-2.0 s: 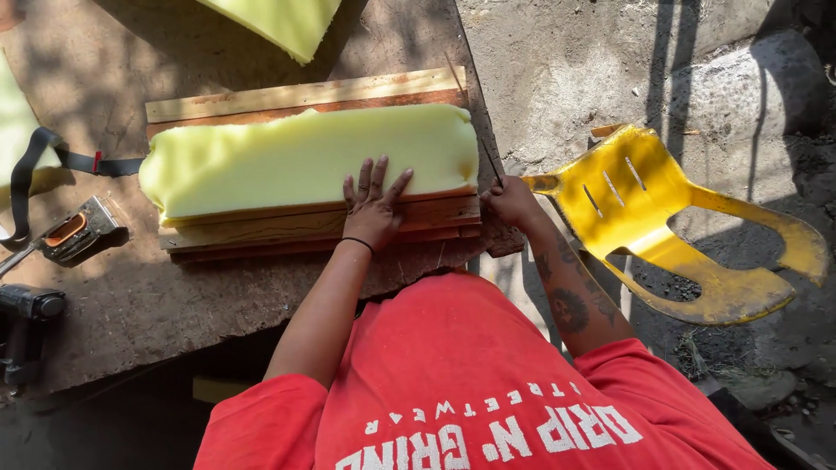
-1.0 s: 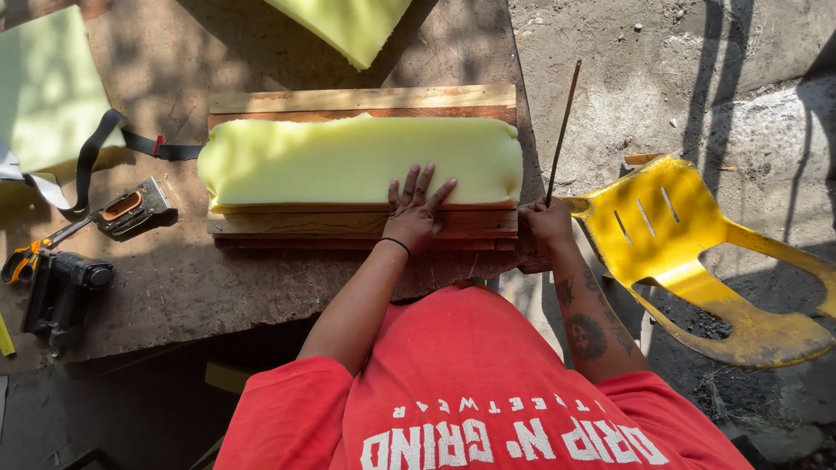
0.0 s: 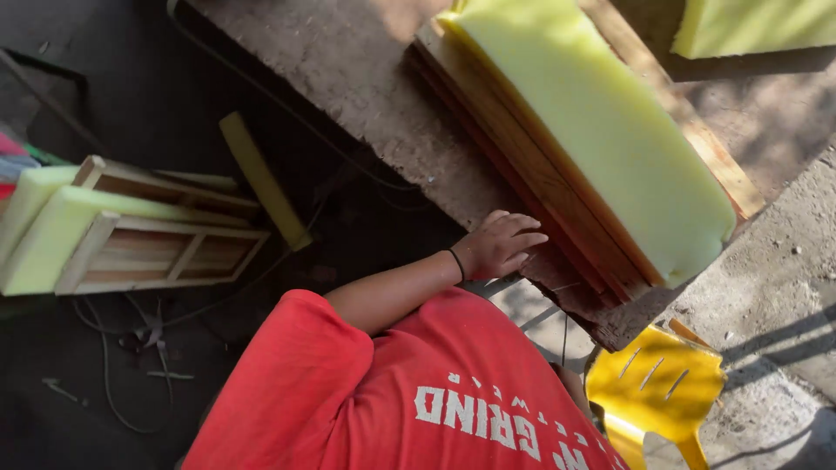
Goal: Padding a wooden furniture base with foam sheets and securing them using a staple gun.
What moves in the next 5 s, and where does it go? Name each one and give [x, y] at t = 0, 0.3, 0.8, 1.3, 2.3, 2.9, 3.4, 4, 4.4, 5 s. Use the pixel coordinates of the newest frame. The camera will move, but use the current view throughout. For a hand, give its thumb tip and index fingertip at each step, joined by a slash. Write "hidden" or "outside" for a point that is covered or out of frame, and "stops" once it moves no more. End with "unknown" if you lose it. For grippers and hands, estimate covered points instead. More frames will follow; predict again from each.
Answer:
thin hacksaw blade: [564, 339] [549, 328] [428, 308] [331, 274] [362, 224] [390, 205] [457, 143] [351, 93] [349, 96] [424, 97]
long yellow foam strip: [264, 180] [264, 180] [264, 180] [264, 180] [235, 142] outside outside outside outside outside
left hand: [525, 255]/[545, 238] [346, 299]/[344, 287] [276, 383]/[276, 378] [265, 310]/[268, 308] [262, 189]/[241, 186] [149, 169]/[140, 142] [349, 39]/[341, 19] [334, 112]/[359, 59] [329, 118]/[369, 63] [352, 55]/outside
right hand: [560, 367]/[557, 352] [541, 348]/[543, 342] [414, 317]/[430, 313] [339, 281]/[351, 278] [361, 249]/[374, 249] [385, 249]/[395, 242] [473, 197]/[475, 181] [372, 107]/[366, 102] [367, 105]/[358, 106] [453, 136]/[444, 126]

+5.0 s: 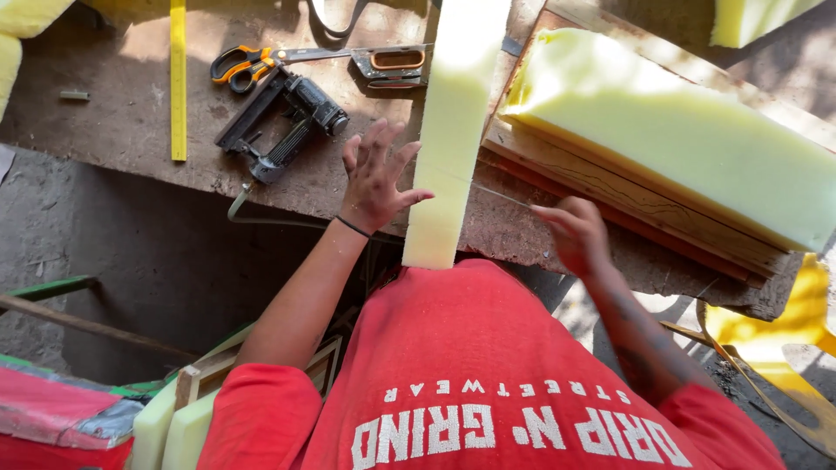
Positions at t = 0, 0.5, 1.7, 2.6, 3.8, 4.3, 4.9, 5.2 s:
thin hacksaw blade: [503, 197] [493, 190] [441, 185] [430, 142] [334, 84] [365, 122] stops
long yellow foam strip: [457, 124] [460, 113] [437, 113] [444, 98] [431, 31] outside outside outside
small yellow foam block: hidden hidden hidden hidden hidden hidden [208, 27] outside
left hand: [437, 201]/[422, 148] [429, 217]/[444, 155] [405, 217]/[422, 153] [410, 182]/[429, 118] [381, 208]/[340, 143] [352, 208]/[379, 166] [193, 35]/[142, 13] outside
right hand: [550, 220]/[539, 217] [525, 197]/[516, 201] [455, 191]/[449, 191] [453, 149]/[446, 149] [403, 92]/[392, 79] [512, 64]/[516, 52] [307, 153]/[329, 41] [384, 206]/[399, 143]

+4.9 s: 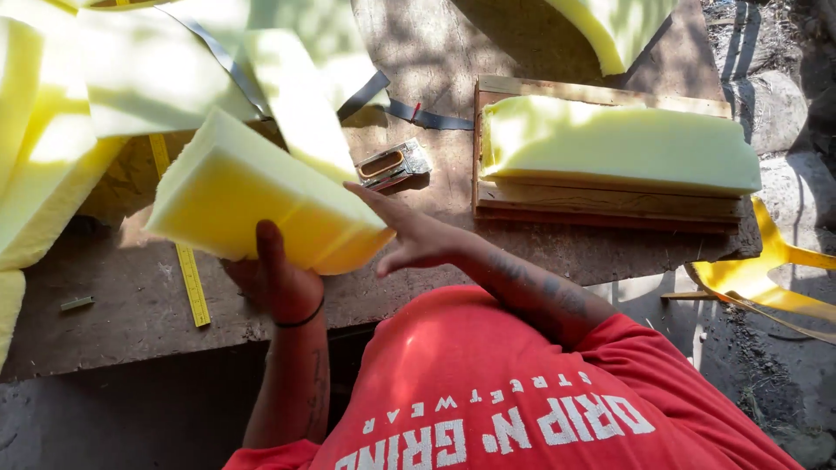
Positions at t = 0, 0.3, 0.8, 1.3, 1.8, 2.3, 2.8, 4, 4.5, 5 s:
black pneumatic staple gun: [312, 250] [312, 250] [312, 250] [312, 250] [312, 250] [309, 238] [511, 235] [500, 214] [506, 193] [428, 275]
small yellow foam block: hidden [419, 256] [571, 203] [592, 221] [513, 184] [493, 206] stops
small yellow foam block: hidden hidden hidden [374, 189] [466, 204] [466, 204] [466, 204] [466, 204] [466, 204] [447, 226]
small yellow foam block: [255, 196] [230, 163] [423, 172] [418, 178] stops
left hand: [274, 205]/[215, 204] [211, 181]/[205, 169] [448, 154]/[395, 140] [365, 182]/[350, 196] [413, 234]/[382, 214] [325, 254]/[295, 245] [493, 273]/[480, 275] [487, 251]/[482, 256] [488, 224]/[485, 235] [424, 303]/[427, 314]
right hand: [377, 265]/[358, 170] [445, 285]/[435, 227] [567, 219]/[574, 190] [583, 227]/[572, 195] [522, 192]/[534, 187] [497, 216]/[509, 219] [497, 216]/[510, 219] [509, 197]/[501, 184] [517, 190]/[515, 184] [458, 241]/[441, 199]

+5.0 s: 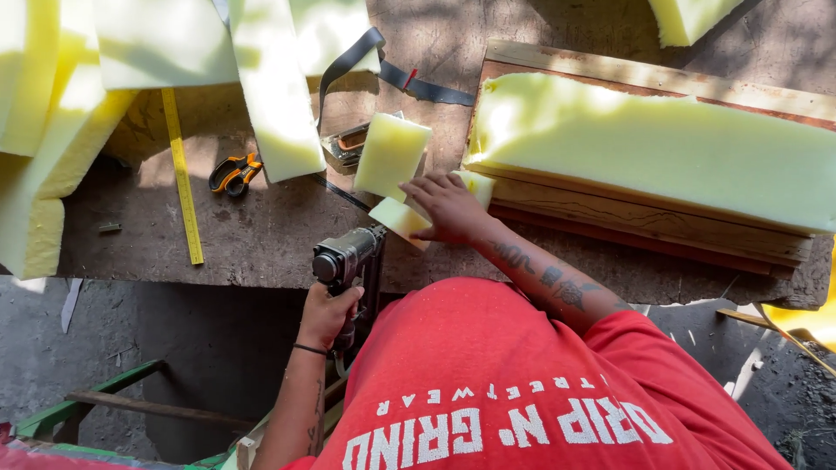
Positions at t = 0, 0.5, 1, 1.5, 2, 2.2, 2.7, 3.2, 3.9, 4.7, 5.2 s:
black pneumatic staple gun: [350, 272] [380, 295] [499, 298] [662, 314] outside outside [835, 254] [828, 284] [680, 291] [377, 225] [378, 232]
small yellow foam block: [400, 219] [542, 220] [778, 340] [831, 287] [834, 272] outside outside outside [823, 270] [808, 270] hidden
left hand: [361, 291]/[359, 302] [389, 313]/[388, 324] [485, 318]/[477, 325] [646, 338]/[633, 348] outside/[810, 324] [834, 302]/[803, 297] [825, 292]/[806, 297] outside/[812, 319] [715, 329]/[698, 336] [398, 253]/[377, 247] [412, 235]/[374, 226]
right hand: [415, 234]/[406, 188] [565, 224]/[574, 186] [796, 342]/[821, 314] [832, 277]/outside [820, 266]/[830, 234] [828, 268]/outside [811, 292]/[805, 288] outside [781, 277]/[789, 260] [797, 275]/[813, 266] unknown

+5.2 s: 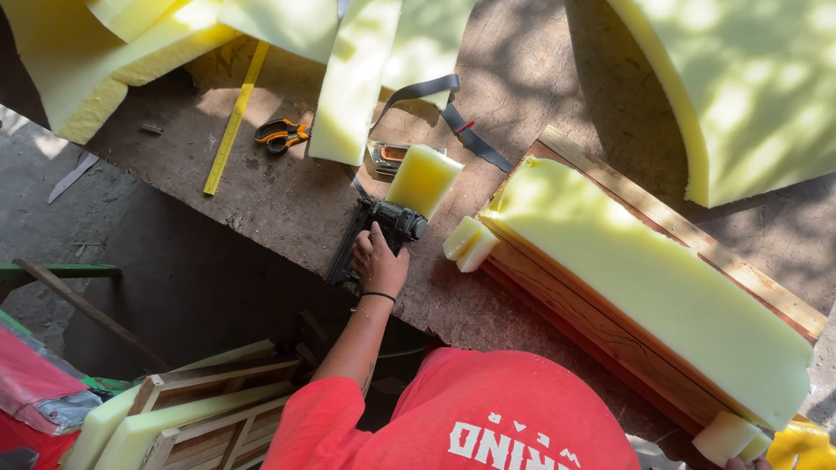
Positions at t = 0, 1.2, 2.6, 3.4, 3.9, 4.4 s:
black pneumatic staple gun: [376, 232] [368, 246] [368, 246] [368, 249] [501, 211] [516, 206]
foam-topped wooden base: [643, 294] [655, 291] [650, 329] stops
small yellow foam block: [425, 179] [425, 179] [727, 301] [542, 195] [533, 202] [533, 203]
small yellow foam block: hidden hidden [449, 268] [470, 156] stops
left hand: [404, 248]/[376, 224] [508, 243]/[486, 268] [464, 268]/[477, 244] [395, 266]/[369, 230] [515, 218]/[494, 227] [532, 223]/[506, 225]

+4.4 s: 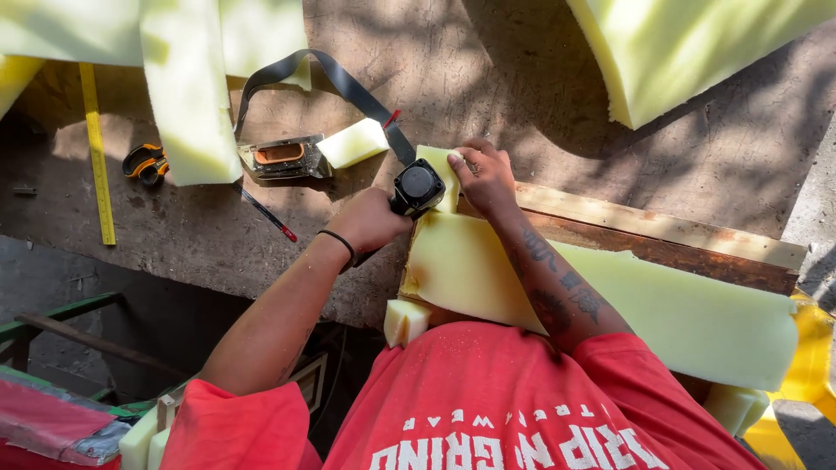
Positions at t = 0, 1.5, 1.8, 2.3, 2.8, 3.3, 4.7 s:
black pneumatic staple gun: [415, 191] [286, 357] [288, 367] [488, 297] [809, 273] [779, 270] [392, 314]
small yellow foam block: [353, 144] [353, 144] [390, 135] [823, 264] [817, 282] outside [786, 259]
left hand: [418, 223]/[398, 227] [283, 366]/[287, 369] [287, 377]/[295, 375] [548, 364]/[523, 370] outside/[825, 331] [820, 314]/[800, 320] [447, 350]/[437, 339]
right hand: [450, 157]/[452, 154] [383, 154]/[365, 106] [399, 151]/[407, 125] [833, 264]/outside [782, 253]/[781, 235] [829, 296]/[810, 270] [786, 237]/[797, 218]

